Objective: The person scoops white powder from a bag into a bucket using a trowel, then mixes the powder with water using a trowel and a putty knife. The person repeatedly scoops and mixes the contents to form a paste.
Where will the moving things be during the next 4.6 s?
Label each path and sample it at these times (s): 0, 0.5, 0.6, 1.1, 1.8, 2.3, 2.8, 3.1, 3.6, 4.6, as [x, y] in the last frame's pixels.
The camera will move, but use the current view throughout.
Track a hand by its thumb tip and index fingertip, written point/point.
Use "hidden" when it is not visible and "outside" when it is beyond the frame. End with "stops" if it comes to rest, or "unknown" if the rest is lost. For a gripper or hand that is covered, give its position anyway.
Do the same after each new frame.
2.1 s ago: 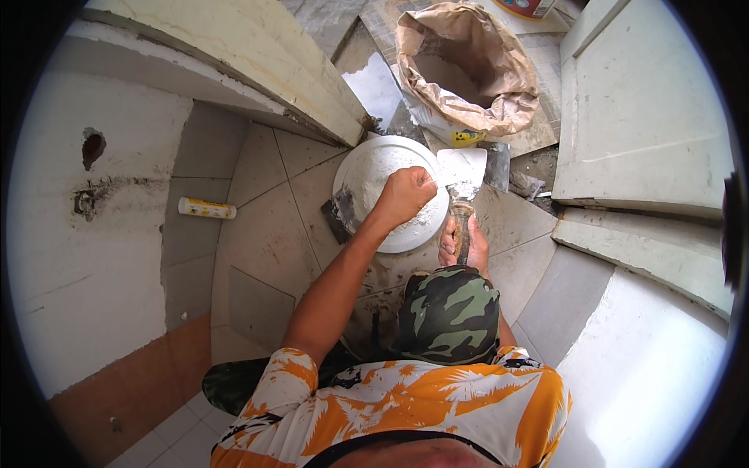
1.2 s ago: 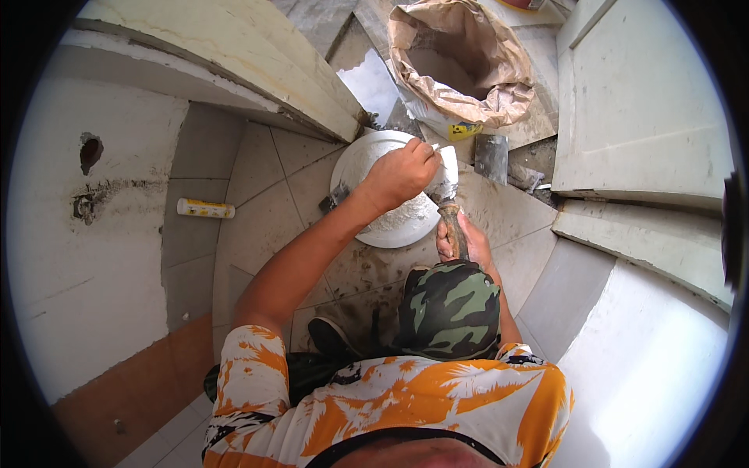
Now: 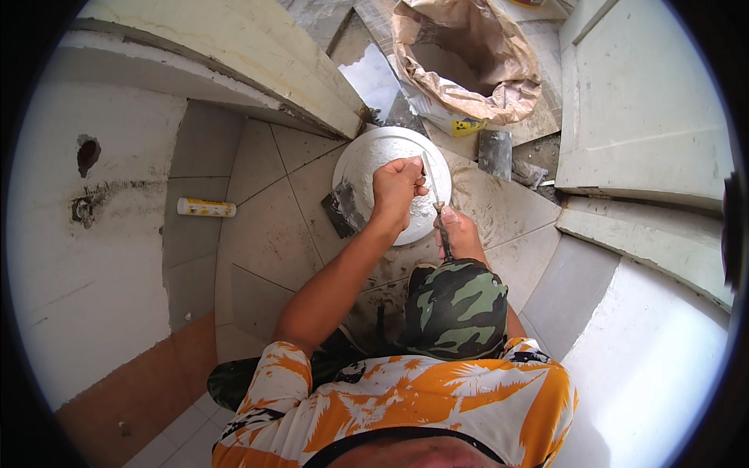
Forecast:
wooden-handled putty knife: [438, 206] [459, 191] [463, 195] [458, 201] [460, 191] [464, 197] [446, 202] [444, 204] stops
small thin scraping shard: [435, 159] [437, 171] hidden hidden hidden [413, 175] hidden hidden hidden hidden
left hand: [417, 160]/[423, 165] [418, 164]/[424, 170] [414, 162]/[419, 166] [451, 172]/[446, 161] [445, 172]/[438, 182] [411, 166]/[413, 161] [419, 170]/[418, 169] [421, 159]/[420, 156] [412, 163]/[413, 162] [414, 164]/[412, 162]
right hand: [447, 206]/[437, 229] [462, 202]/[455, 219] [471, 202]/[455, 218] [466, 204]/[445, 218] [463, 204]/[461, 219] [478, 209]/[451, 222] [464, 210]/[439, 230] [462, 211]/[438, 231] [456, 209]/[434, 230] [454, 206]/[433, 224]

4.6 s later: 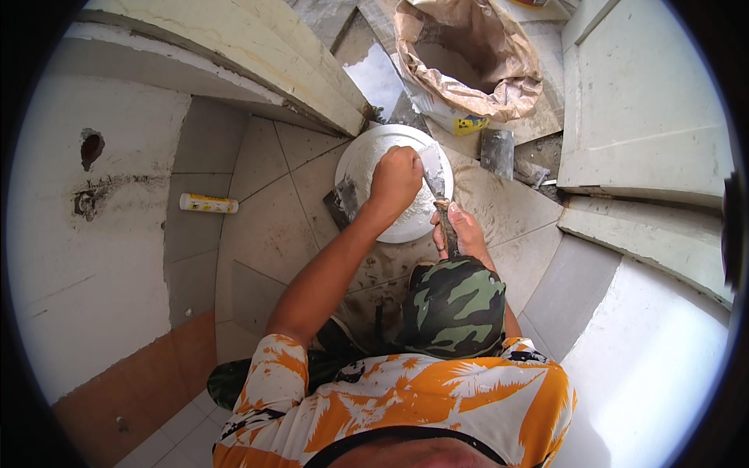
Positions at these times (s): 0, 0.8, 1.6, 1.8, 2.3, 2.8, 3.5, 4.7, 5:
wooden-handled putty knife: [441, 199] [447, 197] [450, 231] [439, 228] stops
small thin scraping shard: hidden hidden [381, 175] [375, 169] [373, 226] [382, 210] hidden hidden hidden
small white plaster bits: hidden hidden hidden hidden hidden [439, 164] [467, 175] [459, 184] [459, 190]
left hand: [416, 161]/[415, 159] [426, 172]/[424, 169] [378, 156]/[382, 152] [370, 157]/[375, 151] [365, 217]/[371, 212] [379, 196]/[386, 189] [409, 149]/[414, 141] [418, 198]/[417, 197] [428, 198]/[425, 199]
right hand: [456, 204]/[435, 221] [460, 201]/[437, 219] [459, 247]/[466, 239] [452, 214]/[455, 206] [429, 163]/[429, 162] [441, 164]/[440, 161] [468, 161]/[464, 162] [459, 185]/[458, 188] [460, 187]/[456, 188]

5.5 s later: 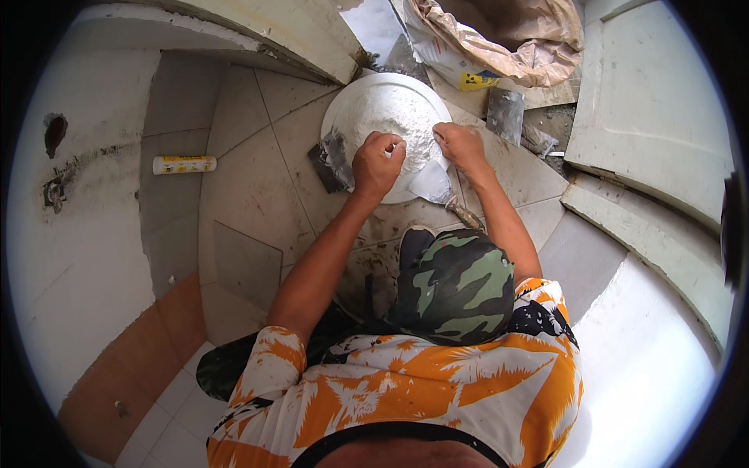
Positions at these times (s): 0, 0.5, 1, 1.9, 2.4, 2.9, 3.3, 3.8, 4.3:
small white plaster bits: [465, 155] [469, 159] [473, 163] [451, 143] hidden hidden hidden [449, 158] [500, 179]
left hand: [401, 145]/[399, 143] [410, 155]/[410, 149] [403, 142]/[401, 141] [365, 150]/[362, 148] [325, 156]/[327, 156] [318, 155]/[319, 155] [305, 156]/[307, 158] [307, 146]/[310, 147] [188, 21]/[193, 3]
right hand: [437, 136]/[440, 134] [445, 133]/[445, 134] [466, 145]/[463, 144] [442, 140]/[438, 141] [428, 156]/[431, 157] [433, 154]/[436, 155] [432, 150]/[436, 153] [452, 145]/[445, 150] [502, 160]/[496, 156]

